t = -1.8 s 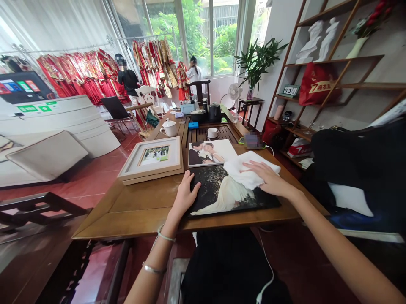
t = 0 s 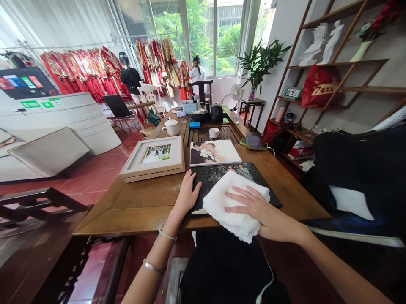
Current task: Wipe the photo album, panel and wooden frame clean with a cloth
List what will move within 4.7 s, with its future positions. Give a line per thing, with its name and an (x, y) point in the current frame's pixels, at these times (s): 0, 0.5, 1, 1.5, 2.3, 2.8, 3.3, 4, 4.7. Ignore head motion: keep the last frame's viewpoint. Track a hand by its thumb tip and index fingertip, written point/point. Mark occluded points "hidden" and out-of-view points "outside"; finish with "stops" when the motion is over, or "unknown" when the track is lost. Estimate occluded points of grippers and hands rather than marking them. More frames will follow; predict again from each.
white cloth: (233, 203) (226, 173) (229, 191) (225, 176) (221, 202) (250, 190) (244, 166) (252, 183) (248, 183)
left hand: (200, 183)/(198, 174) (200, 183)/(197, 174) (193, 182)/(197, 174) (192, 182)/(195, 170) (190, 175)/(193, 171) (204, 186)/(198, 172) stops
right hand: (255, 222)/(225, 212) (239, 188)/(218, 177) (243, 208)/(219, 198) (236, 192)/(216, 181) (239, 220)/(211, 212) (263, 206)/(241, 196) (252, 181)/(234, 169) (264, 198)/(242, 187) (257, 201)/(235, 187)

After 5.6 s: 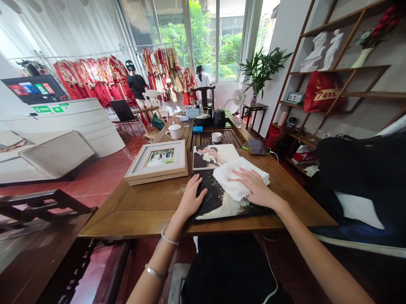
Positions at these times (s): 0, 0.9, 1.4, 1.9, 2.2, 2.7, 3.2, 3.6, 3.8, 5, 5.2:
white cloth: (239, 178) (228, 177) (239, 200) (226, 180) (232, 204) (219, 179) (223, 212) (248, 206) (248, 207) (319, 195) (316, 195)
dark wedding photo panel with white back and stand: hidden (236, 194) (236, 193) (237, 193) (237, 192) (236, 193) (236, 192) (235, 196) (234, 198) (283, 148) (274, 155)
right hand: (248, 194)/(228, 182) (238, 191)/(219, 180) (256, 219)/(230, 209) (236, 196)/(216, 185) (250, 221)/(224, 214) (229, 195)/(209, 184) (239, 229)/(217, 224) (251, 224)/(238, 207) (248, 222)/(237, 206) (270, 179)/(292, 162) (269, 177)/(291, 165)

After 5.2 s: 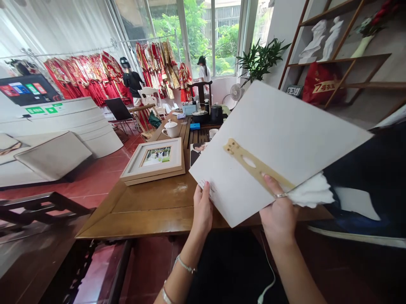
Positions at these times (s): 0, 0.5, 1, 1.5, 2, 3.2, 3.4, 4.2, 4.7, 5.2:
white cloth: (311, 192) (281, 212) (297, 188) (281, 187) (276, 185) (263, 182) (255, 180) (263, 193) (251, 183) (257, 188)
dark wedding photo panel with white back and stand: (270, 152) (236, 183) (222, 191) (224, 193) (226, 191) stops
left hand: (206, 181)/(206, 176) (187, 181)/(192, 184) (182, 181)/(187, 182) (188, 180)/(192, 183) (202, 189)/(189, 181) (193, 188)/(192, 179) stops
right hand: (264, 174)/(286, 161) (268, 199)/(283, 189) (310, 187)/(306, 177) (291, 186)/(290, 179) (284, 182)/(283, 179) (266, 195)/(261, 179) (260, 193)/(241, 176) (270, 206)/(253, 188) (260, 200)/(238, 182) (265, 202)/(245, 186)

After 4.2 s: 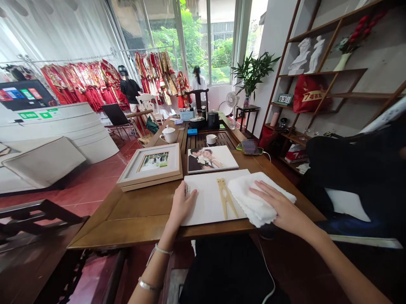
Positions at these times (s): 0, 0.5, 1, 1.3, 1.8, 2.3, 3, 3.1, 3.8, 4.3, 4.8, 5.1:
white cloth: (259, 197) (248, 187) (254, 192) (238, 180) (249, 196) (224, 182) (229, 188) (224, 181) (227, 209) (207, 180) (217, 214) (241, 207)
left hand: (194, 191)/(189, 182) (194, 192)/(191, 183) (193, 191)/(192, 183) (192, 191)/(192, 183) (191, 191)/(193, 183) (191, 191)/(193, 183) (191, 191)/(194, 183) (191, 191)/(194, 183) (191, 191)/(192, 183) (186, 187)/(189, 179) (188, 186)/(194, 183) (195, 193)/(195, 184)
right hand: (267, 209)/(250, 192) (257, 203)/(236, 186) (262, 206)/(243, 190) (243, 193)/(227, 179) (259, 211)/(239, 196) (231, 194)/(214, 182) (239, 201)/(219, 188) (231, 194)/(214, 181) (240, 222)/(216, 209) (209, 192)/(194, 183) (227, 234)/(202, 223) (257, 229)/(226, 208)

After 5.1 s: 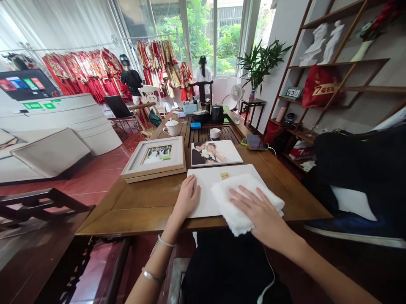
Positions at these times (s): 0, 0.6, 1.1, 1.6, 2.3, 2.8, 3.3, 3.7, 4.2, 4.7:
white cloth: (245, 202) (249, 173) (268, 197) (255, 176) (251, 174) (257, 196) (245, 179) (230, 173) (244, 211) (223, 178)
right hand: (260, 224)/(229, 202) (256, 188)/(237, 171) (279, 216)/(251, 194) (262, 190)/(242, 173) (259, 187)/(240, 172) (271, 216)/(241, 196) (255, 195)/(233, 179) (233, 185)/(218, 171) (265, 229)/(233, 217) (232, 190)/(215, 178)

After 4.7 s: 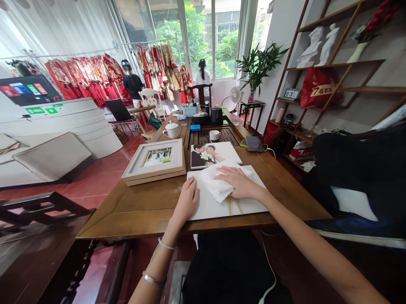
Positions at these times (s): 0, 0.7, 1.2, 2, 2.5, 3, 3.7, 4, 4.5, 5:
white cloth: (222, 180) (233, 211) (214, 178) (217, 186) (208, 175) (222, 211) (252, 170) (256, 185) (262, 194) (247, 171)
left hand: (198, 189)/(199, 179) (198, 188)/(199, 179) (196, 188)/(200, 179) (193, 188)/(198, 179) (191, 186)/(192, 175) (189, 181)/(197, 181) (196, 188)/(198, 181) stops
right hand: (231, 191)/(214, 180) (246, 230)/(227, 224) (219, 185)/(210, 178) (223, 191)/(214, 187) (213, 184)/(193, 175) (239, 227)/(207, 222) (257, 181)/(238, 169) (265, 199)/(239, 185) (269, 207)/(245, 197) (251, 182)/(233, 171)

